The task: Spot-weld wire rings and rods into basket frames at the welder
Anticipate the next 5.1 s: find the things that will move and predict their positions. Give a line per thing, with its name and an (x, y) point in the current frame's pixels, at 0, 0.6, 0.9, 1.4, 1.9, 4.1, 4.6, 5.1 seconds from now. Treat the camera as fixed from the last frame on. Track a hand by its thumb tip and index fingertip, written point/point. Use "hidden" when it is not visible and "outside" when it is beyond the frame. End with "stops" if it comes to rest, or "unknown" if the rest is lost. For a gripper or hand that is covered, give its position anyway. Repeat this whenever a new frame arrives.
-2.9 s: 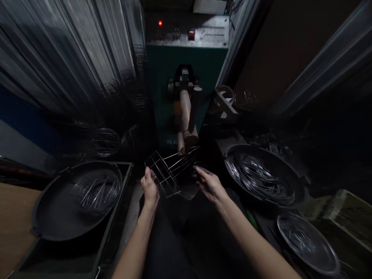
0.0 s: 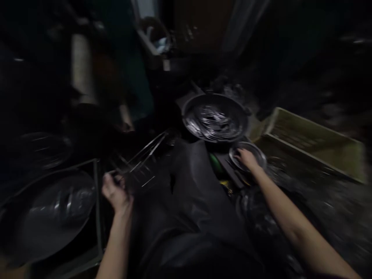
wire basket frame with arched handle: (138, 164) (122, 160) (110, 164) (102, 165) (103, 164) hidden hidden hidden
round wire basket frame: hidden hidden hidden hidden hidden hidden (57, 209) outside
small metal wire piece: hidden (165, 147) (131, 142) (123, 144) (119, 139) hidden hidden hidden
left hand: (108, 173)/(116, 177) (92, 171)/(106, 172) (84, 171)/(99, 172) (79, 169)/(95, 171) (76, 163)/(92, 166) outside (62, 219)/(62, 219) outside
right hand: (237, 157)/(235, 153) (166, 146)/(169, 146) (129, 144)/(136, 144) (121, 145)/(130, 145) (118, 141)/(126, 141) unknown

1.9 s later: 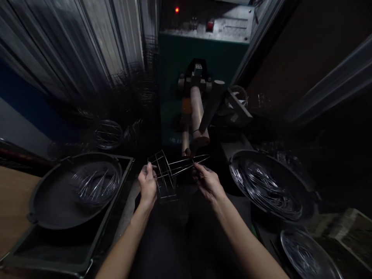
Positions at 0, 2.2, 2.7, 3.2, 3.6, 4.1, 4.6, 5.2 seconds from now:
round wire basket frame: hidden hidden (96, 182) (87, 176) (205, 224) (201, 219) (220, 228) (196, 219)
U-shaped wire rod: hidden hidden hidden hidden hidden hidden (268, 164) (204, 173)
left hand: (151, 162)/(155, 169) outside (93, 195)/(91, 194) (64, 167)/(72, 162) (198, 203)/(207, 201) (192, 227)/(200, 197) (262, 221)/(259, 199) (204, 171)/(206, 164)

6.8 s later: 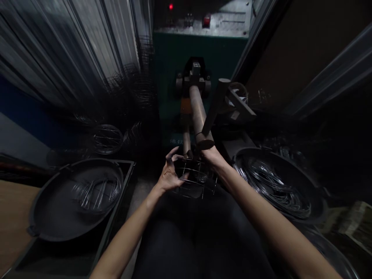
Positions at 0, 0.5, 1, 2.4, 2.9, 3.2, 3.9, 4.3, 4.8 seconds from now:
round wire basket frame: (196, 177) (195, 179) (188, 177) (193, 178) (190, 178) (189, 177) (186, 175) (188, 178) (218, 254)
U-shaped wire rod: (195, 159) (196, 159) (195, 160) (196, 160) (186, 154) hidden hidden hidden (205, 178)
U-shaped wire rod: hidden hidden (276, 183) (243, 155) (199, 160) (195, 164) (199, 161) (201, 159) (225, 192)
left hand: (188, 173)/(176, 148) (189, 173)/(180, 150) (152, 192)/(145, 183) (188, 186)/(181, 150) (181, 173)/(167, 149) (179, 171)/(166, 147) (176, 168)/(167, 144) (178, 172)/(171, 148) (190, 235)/(192, 210)
right hand: (193, 145)/(198, 147) (193, 143)/(193, 146) (272, 188)/(274, 186) (235, 165)/(230, 157) (200, 140)/(197, 137) (198, 139)/(196, 140) unknown

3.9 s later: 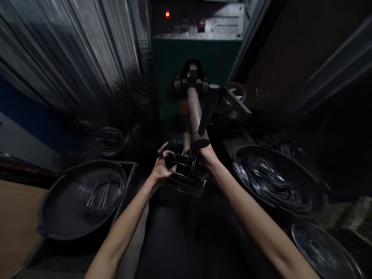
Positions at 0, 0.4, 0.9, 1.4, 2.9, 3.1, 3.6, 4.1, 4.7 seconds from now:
round wire basket frame: (186, 174) (188, 176) (218, 245) (211, 247) (210, 275) (210, 277) (207, 273) (194, 230) (182, 186)
U-shaped wire rod: hidden hidden (205, 176) (195, 173) (255, 254) (259, 240) (273, 232) (263, 213) (209, 168)
U-shaped wire rod: (198, 159) (199, 157) (222, 186) (209, 180) (252, 246) (253, 235) (260, 226) (269, 210) (216, 167)
left hand: (176, 166)/(166, 143) (178, 170)/(171, 147) (190, 227)/(190, 203) (222, 196)/(223, 188) outside outside outside (190, 253)/(171, 216) (185, 212)/(175, 198)

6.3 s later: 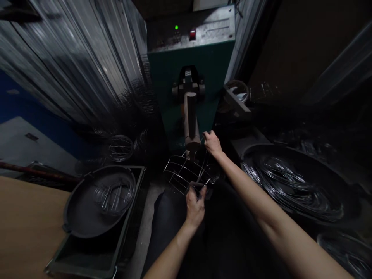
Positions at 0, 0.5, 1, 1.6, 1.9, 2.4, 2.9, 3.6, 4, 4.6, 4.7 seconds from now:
round wire basket frame: (185, 175) (175, 182) (183, 190) (167, 206) (205, 242) (205, 234) (205, 235) (207, 236) (206, 233) (211, 228) (210, 221)
U-shaped wire rod: (199, 153) (209, 154) (213, 157) (203, 173) (223, 184) (213, 185) (211, 188) (200, 179) (232, 194) (216, 181) (208, 176)
U-shaped wire rod: (203, 158) (212, 156) (222, 164) (207, 179) (234, 188) (226, 190) (225, 191) (233, 196) (237, 197) (220, 184) (212, 178)
left hand: (203, 186)/(202, 186) (161, 182)/(165, 189) (162, 175)/(164, 184) (153, 215)/(159, 219) (171, 204)/(171, 204) (204, 238)/(206, 227) (216, 240)/(217, 239) (195, 203)/(196, 204) (210, 264)/(213, 237) (195, 236)/(201, 212) (197, 227)/(197, 200)
right hand: (204, 135)/(202, 134) (222, 163)/(220, 164) (229, 203)/(227, 203) (213, 198)/(215, 199) (235, 234)/(234, 233) (227, 206)/(230, 215) (221, 212)/(223, 209) (232, 228)/(224, 221) (220, 222)/(214, 222) (207, 199)/(210, 199) (203, 185)/(208, 189)

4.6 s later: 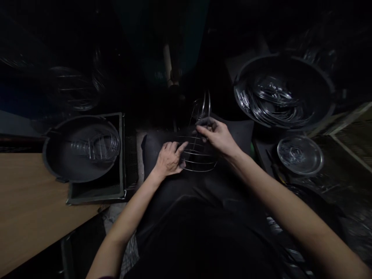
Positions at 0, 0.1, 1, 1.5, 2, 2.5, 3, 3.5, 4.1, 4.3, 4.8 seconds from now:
round wire basket frame: (196, 153) (195, 148) (181, 114) (174, 105) (176, 104) (171, 110) (168, 107) (180, 118) (206, 130) (203, 178) (196, 195)
U-shaped wire rod: (203, 107) (193, 103) (183, 63) hidden hidden hidden hidden (192, 72) (208, 106) (205, 95) (185, 125)
U-shaped wire rod: (209, 107) (199, 102) (190, 60) hidden hidden hidden hidden (202, 75) (211, 110) (210, 98) (187, 126)
left hand: (182, 162)/(186, 143) (183, 156)/(182, 133) (173, 118)/(166, 99) (163, 106)/(158, 86) (163, 103)/(158, 84) (158, 107)/(151, 90) (153, 104)/(146, 86) (165, 133)/(163, 104) (193, 122)/(195, 127) (180, 100)/(184, 106) (170, 133)/(177, 124)
right hand: (193, 128)/(196, 128) (188, 113)/(193, 118) (172, 69)/(188, 74) (164, 57)/(179, 66) (166, 57)/(178, 66) (168, 58)/(178, 61) (163, 54)/(173, 58) (198, 46)/(203, 55) (226, 121)/(213, 113) (231, 112)/(220, 107) (206, 131)/(191, 119)

